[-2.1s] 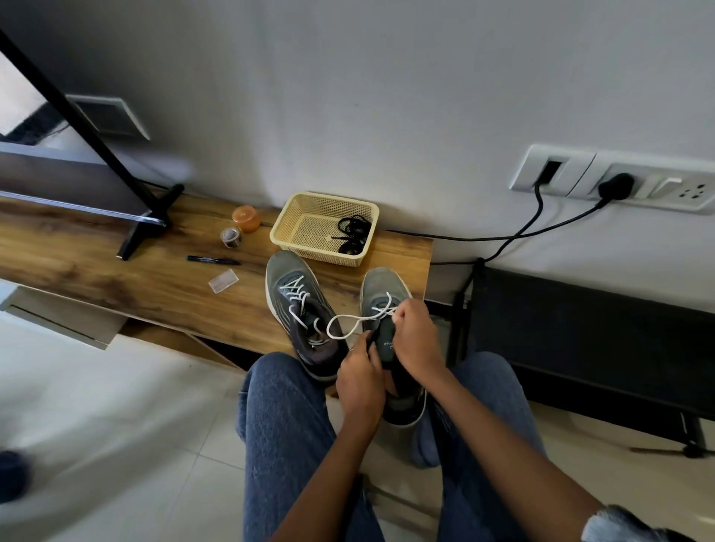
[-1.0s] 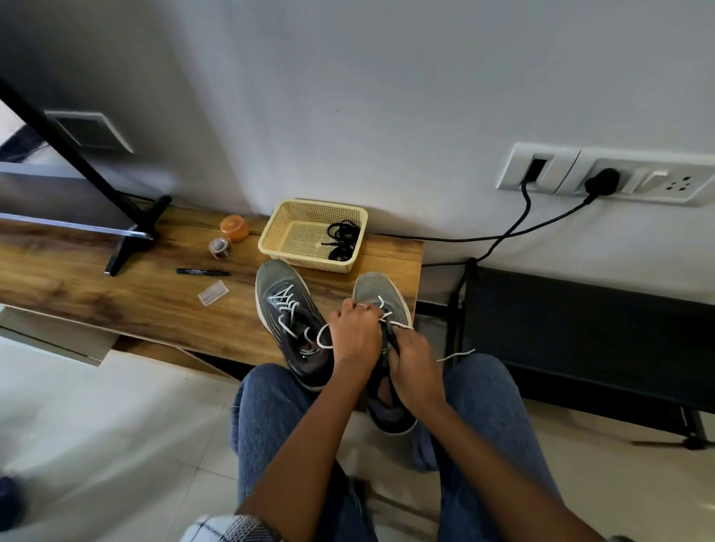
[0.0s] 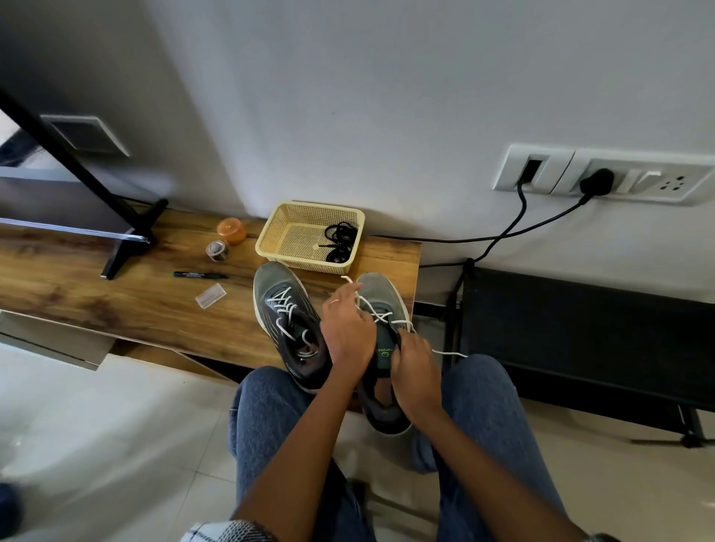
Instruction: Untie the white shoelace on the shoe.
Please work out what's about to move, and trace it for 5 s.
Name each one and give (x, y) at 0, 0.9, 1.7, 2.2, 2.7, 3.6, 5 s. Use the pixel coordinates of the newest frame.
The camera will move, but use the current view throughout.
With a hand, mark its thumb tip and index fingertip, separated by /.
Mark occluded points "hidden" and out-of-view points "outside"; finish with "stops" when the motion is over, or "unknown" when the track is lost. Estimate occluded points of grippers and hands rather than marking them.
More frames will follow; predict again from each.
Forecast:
white shoelace: (380, 315) (382, 316) (373, 306) (370, 311) (378, 316) (361, 311) (371, 318)
left hand: (358, 308)/(362, 287) (371, 320)/(373, 322) (378, 328)/(383, 321) (344, 296)/(345, 297) (369, 312)/(368, 296) (340, 301)/(323, 287) (361, 346)/(361, 319)
right hand: (400, 346)/(398, 334) (396, 351)/(395, 335) (393, 346)/(393, 332) (396, 356)/(396, 331) (397, 352)/(394, 336) (396, 352)/(397, 330) (423, 320)/(415, 317)

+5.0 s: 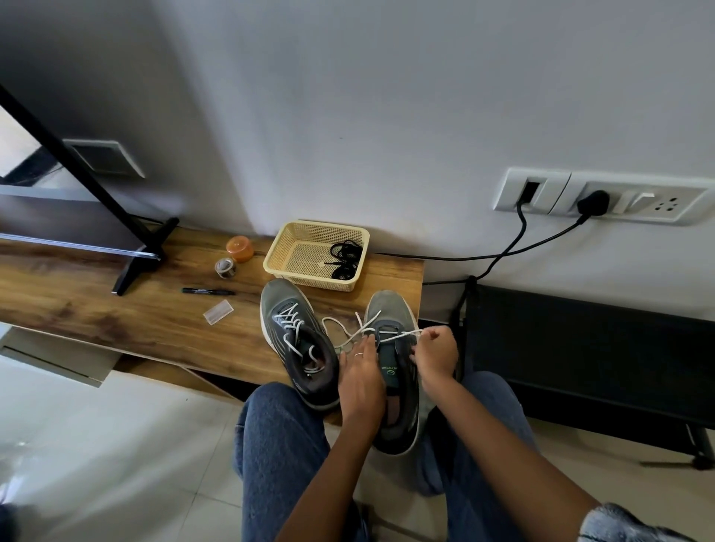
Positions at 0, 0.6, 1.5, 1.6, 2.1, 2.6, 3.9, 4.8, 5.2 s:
white shoelace: (377, 334) (363, 329) (365, 331) (365, 331) (384, 336) (367, 334) (375, 338) stops
left hand: (366, 362)/(367, 335) (374, 359)/(368, 334) (369, 360)/(368, 337) (369, 360)/(366, 336) (365, 372)/(366, 335) (371, 363)/(366, 333) (369, 363)/(369, 339) (372, 345)/(373, 350) (368, 342)/(371, 349)
right hand: (427, 336)/(419, 333) (390, 341)/(387, 337) (386, 344)/(382, 336) (386, 342)/(381, 336) (445, 321)/(437, 323) (382, 345)/(382, 334) (409, 352)/(402, 358) (388, 346)/(390, 358) (399, 348)/(397, 354)

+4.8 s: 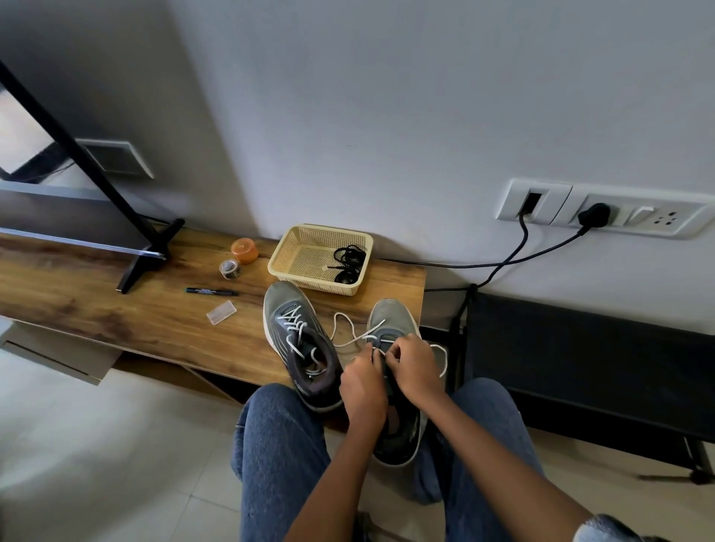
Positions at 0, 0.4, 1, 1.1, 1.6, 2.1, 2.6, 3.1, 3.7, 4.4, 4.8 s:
white shoelace: (374, 342) (376, 341) (387, 338) (387, 339) (390, 339) (386, 338) (382, 331) (385, 333) (379, 329) (377, 328) (372, 327)
left hand: (374, 348)/(375, 354) (370, 346)/(373, 353) (386, 349)/(387, 346) (383, 360)/(384, 353) (390, 361)/(381, 352) (387, 337)/(382, 330) (370, 326)/(376, 330) (379, 331)/(381, 334) (388, 360)/(389, 345) (384, 355)/(383, 349) (333, 315)/(335, 312)
right hand: (389, 350)/(391, 362) (400, 353)/(399, 359) (393, 365)/(402, 348) (391, 369)/(401, 349) (403, 366)/(401, 353) (405, 361)/(401, 351) (406, 363)/(402, 351) (406, 365)/(403, 352) (403, 363)/(400, 354) stops

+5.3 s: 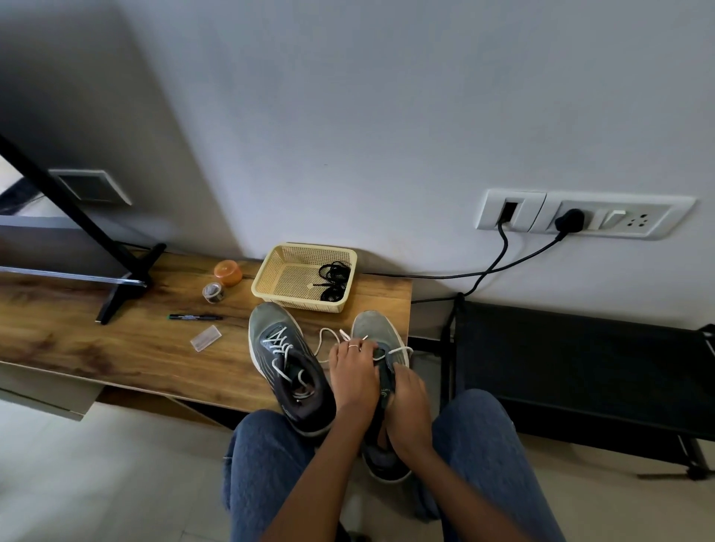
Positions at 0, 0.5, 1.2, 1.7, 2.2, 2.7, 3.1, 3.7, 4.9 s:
white shoelace: (364, 345) (365, 345) (366, 347) (361, 348) (357, 351) (354, 354) (353, 353) (356, 359) (364, 370)
left hand: (381, 385)/(375, 362) (356, 345)/(360, 349) (381, 364)/(379, 352) (362, 353)/(366, 352) (356, 355)/(359, 351) (348, 364)/(347, 353) (346, 350)/(347, 349) (384, 419)/(390, 381) (364, 395)/(352, 374)
right hand: (385, 380)/(385, 369) (386, 378)/(388, 365) (389, 379)/(388, 369) (390, 381)/(390, 367) (394, 371)/(387, 362) (395, 377)/(392, 361) (393, 378)/(392, 367) (389, 386)/(389, 358) (386, 436)/(376, 419)

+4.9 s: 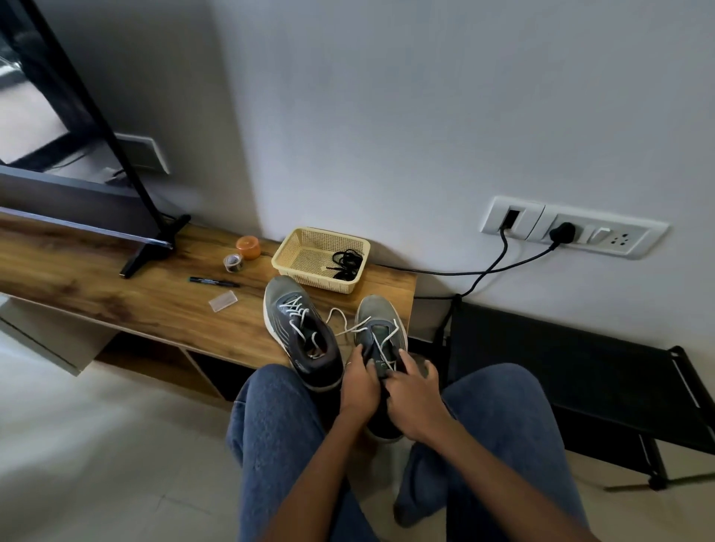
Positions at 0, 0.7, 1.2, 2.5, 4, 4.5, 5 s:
white shoelace: (372, 336) (358, 329) (362, 330) (382, 336) (371, 336) (374, 335) (382, 334)
left hand: (370, 358)/(359, 342) (373, 352)/(364, 331) (360, 352)/(357, 329) (362, 356)/(360, 329) (370, 352)/(370, 330) (368, 351)/(364, 327) (361, 356)/(358, 330)
right hand: (388, 391)/(379, 379) (379, 331)/(375, 329) (383, 334)/(383, 343) (420, 322)/(416, 322) (380, 333)/(376, 326) (387, 327)/(386, 333) (413, 321)/(410, 318)

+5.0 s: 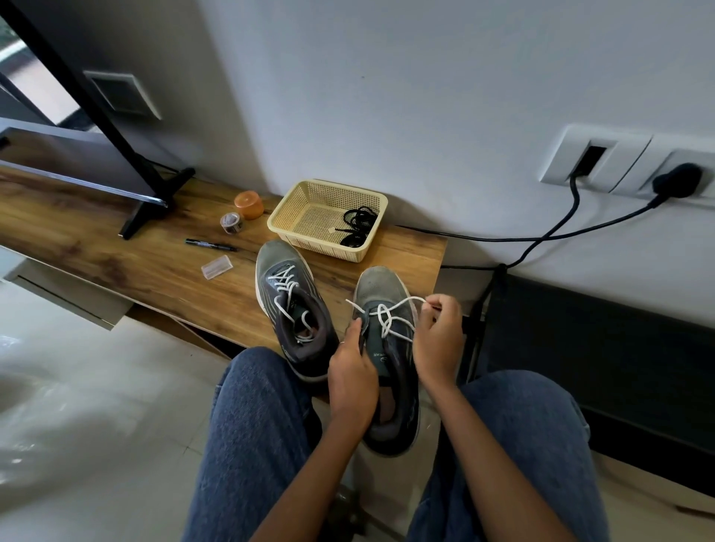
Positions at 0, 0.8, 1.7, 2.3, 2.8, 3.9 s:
white shoelace: (390, 316) (392, 319) (396, 321) (394, 285) (372, 338) (377, 345)
left hand: (356, 346)/(356, 313) (356, 346)/(354, 313) (360, 343)/(350, 314) (377, 324)/(365, 302) (366, 354)/(357, 319) (362, 368)/(362, 331)
right hand: (429, 303)/(426, 300) (411, 306)/(409, 313) (404, 340)/(406, 323) (402, 264)/(400, 255) (409, 321)/(410, 321) (372, 380)/(369, 385)

